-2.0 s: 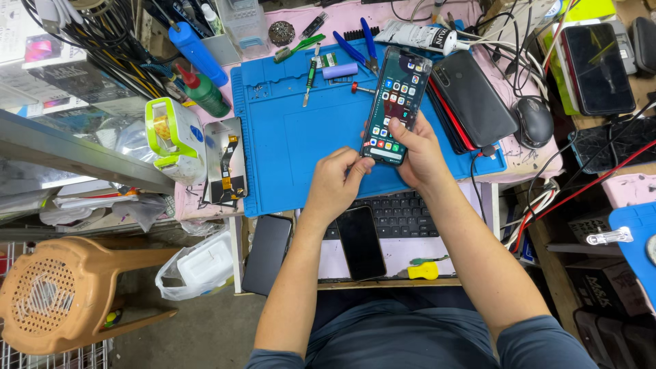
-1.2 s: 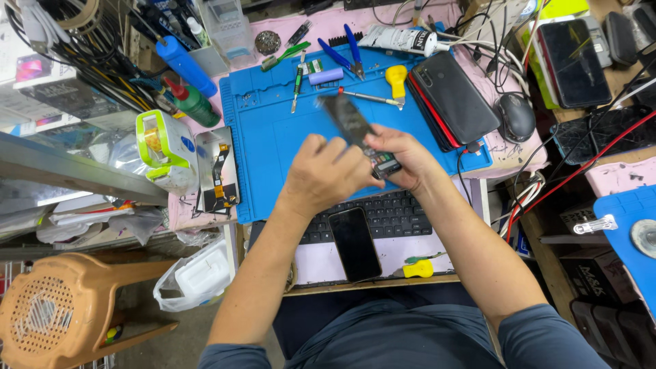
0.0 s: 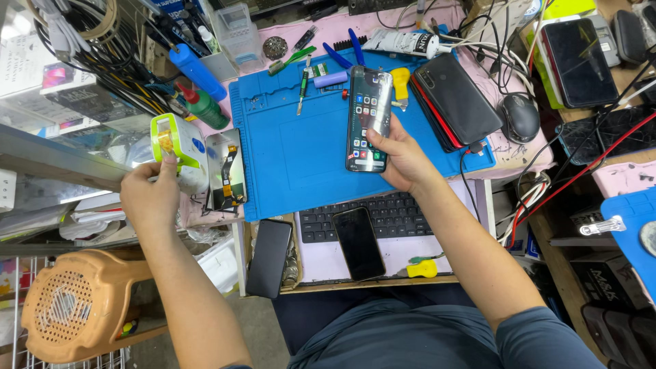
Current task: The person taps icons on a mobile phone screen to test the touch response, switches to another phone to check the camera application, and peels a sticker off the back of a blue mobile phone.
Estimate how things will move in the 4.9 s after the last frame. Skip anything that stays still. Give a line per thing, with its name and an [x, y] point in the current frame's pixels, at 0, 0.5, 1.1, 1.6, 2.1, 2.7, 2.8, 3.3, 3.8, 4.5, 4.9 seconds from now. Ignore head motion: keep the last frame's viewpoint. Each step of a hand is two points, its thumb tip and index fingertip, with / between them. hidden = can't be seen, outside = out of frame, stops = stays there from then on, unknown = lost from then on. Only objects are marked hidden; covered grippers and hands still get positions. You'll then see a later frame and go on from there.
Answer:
smartphone with lit screen: [369, 120] [368, 120] [373, 117] [365, 124] [365, 124] [365, 127] [364, 129] [371, 129] [382, 119] [370, 131] [345, 174]
left hand: [171, 158]/[163, 170] [163, 171]/[171, 174] [162, 188]/[159, 191] [348, 180]/[349, 146] [348, 172]/[335, 152] [355, 177]/[340, 173] [349, 177]/[343, 176] [366, 180]/[361, 178] [353, 158]/[354, 177] [393, 190]/[371, 199] [310, 137]/[318, 126]
right hand: [369, 133]/[368, 105] [367, 133]/[366, 107] [372, 131]/[371, 104] [365, 138]/[365, 108] [363, 138]/[365, 111] [365, 143]/[363, 112] [366, 144]/[362, 114] [380, 138]/[364, 118] [389, 128]/[375, 116] [382, 138]/[364, 122] [362, 193]/[337, 163]

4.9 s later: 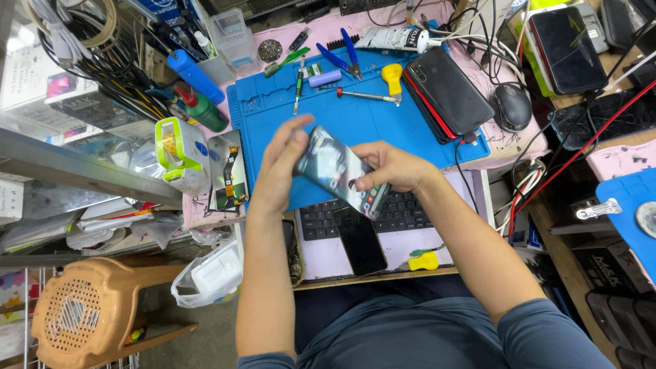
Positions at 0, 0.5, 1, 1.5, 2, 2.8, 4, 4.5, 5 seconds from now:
smartphone with lit screen: [341, 171] [351, 140] [377, 146] [367, 155] [365, 157] [363, 160] [359, 167] [362, 169] [364, 177]
left hand: [304, 135]/[313, 124] [324, 173]/[314, 166] [169, 171]/[155, 171] [172, 161]/[166, 169] [163, 169]/[166, 167] [214, 176]/[212, 171] [334, 142]/[335, 120] [333, 146]/[336, 138] [335, 168]/[347, 150]
right hand: [358, 189]/[334, 161] [386, 113]/[361, 103] [376, 134]/[373, 126] [362, 148]/[360, 130] [358, 153]/[357, 134] [357, 156]/[356, 136] [350, 169]/[346, 146] [358, 149]/[349, 144] [361, 157]/[350, 156]

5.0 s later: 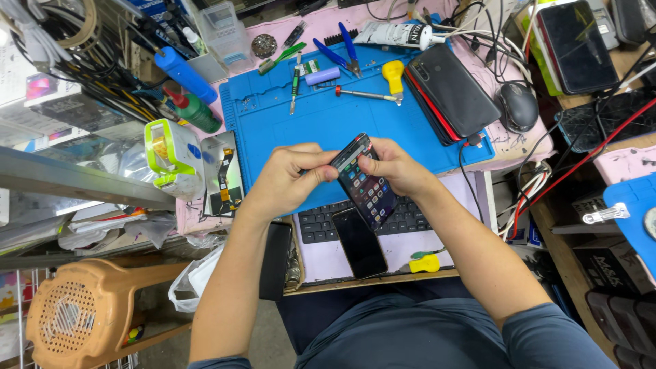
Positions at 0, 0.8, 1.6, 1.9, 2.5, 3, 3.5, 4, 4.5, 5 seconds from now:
smartphone with lit screen: [365, 181] [367, 221] [361, 222] [362, 229] [377, 224] [363, 153] [362, 156] [359, 160] stops
left hand: [335, 174]/[347, 155] [343, 190]/[327, 194] [333, 203]/[329, 200] [331, 219]/[330, 225] [152, 172]/[149, 176] [157, 159]/[158, 174] [156, 168]/[156, 172] [153, 185]/[160, 184] [147, 202]/[144, 210] [281, 161]/[298, 147]
right hand: [361, 160]/[350, 158] [364, 193]/[352, 190] [358, 211]/[357, 200] [359, 222]/[360, 211] [371, 197]/[358, 193] [359, 119]/[349, 120] [358, 128]/[350, 126] [353, 134]/[347, 131] stops

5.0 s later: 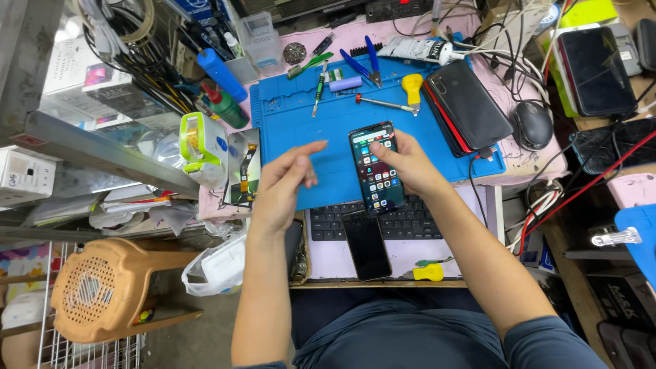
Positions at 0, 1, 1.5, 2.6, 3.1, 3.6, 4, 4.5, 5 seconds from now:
smartphone with lit screen: [377, 168] [377, 172] [377, 172] [377, 174] [361, 195] [360, 210] stops
piece of clear tape: [320, 134] [351, 132] [353, 137] [349, 134] [356, 151] [365, 165] [365, 163] [364, 167] [364, 170]
left hand: [306, 157]/[322, 147] [351, 148]/[351, 135] [352, 147]/[353, 139] [354, 147]/[345, 137] [357, 160]/[359, 161] [369, 175]/[365, 175] [368, 177]/[363, 177] stops
right hand: [373, 145]/[367, 139] [371, 148]/[364, 144] [371, 149]/[365, 144] [370, 155]/[364, 145] [389, 138]/[371, 154] [371, 164]/[368, 163] [371, 164]/[368, 161] [369, 171]/[364, 163] [367, 170]/[367, 169]

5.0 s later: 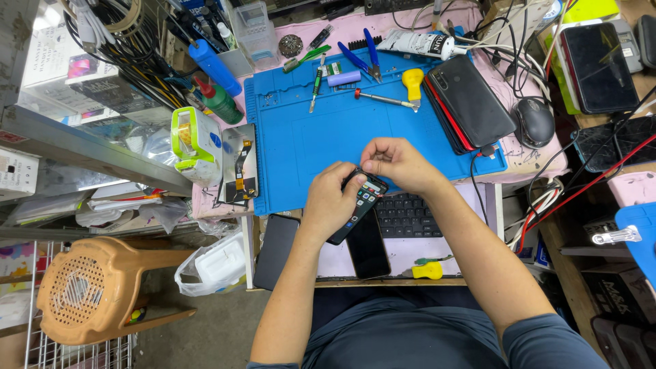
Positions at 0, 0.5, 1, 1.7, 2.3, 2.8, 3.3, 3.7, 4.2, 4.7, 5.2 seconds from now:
smartphone with lit screen: [355, 205] [369, 194] [379, 187] [358, 169] [359, 173] [366, 166] [368, 170] [368, 168] [351, 147] [360, 133] [365, 126]
left hand: [363, 176]/[358, 174] [367, 172]/[360, 175] [378, 177]/[382, 165] [333, 132]/[338, 128] [329, 131]/[330, 147] [290, 124]/[319, 154] [324, 132]/[326, 155] [331, 130]/[324, 152] [299, 106]/[310, 130] [307, 97]/[315, 102] [192, 179]/[176, 175]
right hand: [364, 166]/[363, 164] [366, 159]/[366, 161] [372, 164]/[358, 158] [366, 175]/[354, 167] [368, 170]/[355, 164] [370, 156]/[356, 148] [371, 158]/[356, 149] [370, 157]/[356, 148] [387, 136]/[355, 144] [397, 124]/[353, 145] [405, 116]/[358, 132]

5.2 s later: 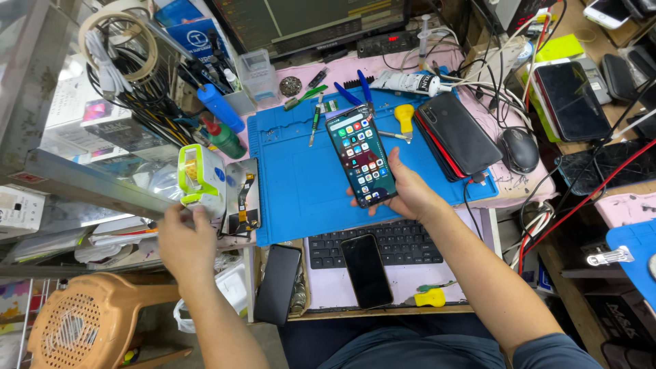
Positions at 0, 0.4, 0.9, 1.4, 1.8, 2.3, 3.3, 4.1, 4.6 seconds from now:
smartphone with lit screen: [361, 157] [361, 162] [374, 145] [373, 141] [373, 145] [361, 153] stops
left hand: [200, 209]/[184, 206] [201, 199]/[180, 191] [355, 192]/[352, 197] [362, 186]/[363, 189] [334, 181]/[335, 170] [307, 88]/[359, 94] [311, 93]/[373, 96] [315, 95]/[378, 98] [317, 101]/[378, 100]
right hand: [396, 147]/[354, 162] [387, 153]/[354, 165] [395, 144]/[372, 145] [391, 145]/[370, 146] [392, 142]/[366, 146] [380, 159]/[357, 153] [365, 179]/[355, 161] [378, 191]/[354, 157] [360, 200]/[357, 163]

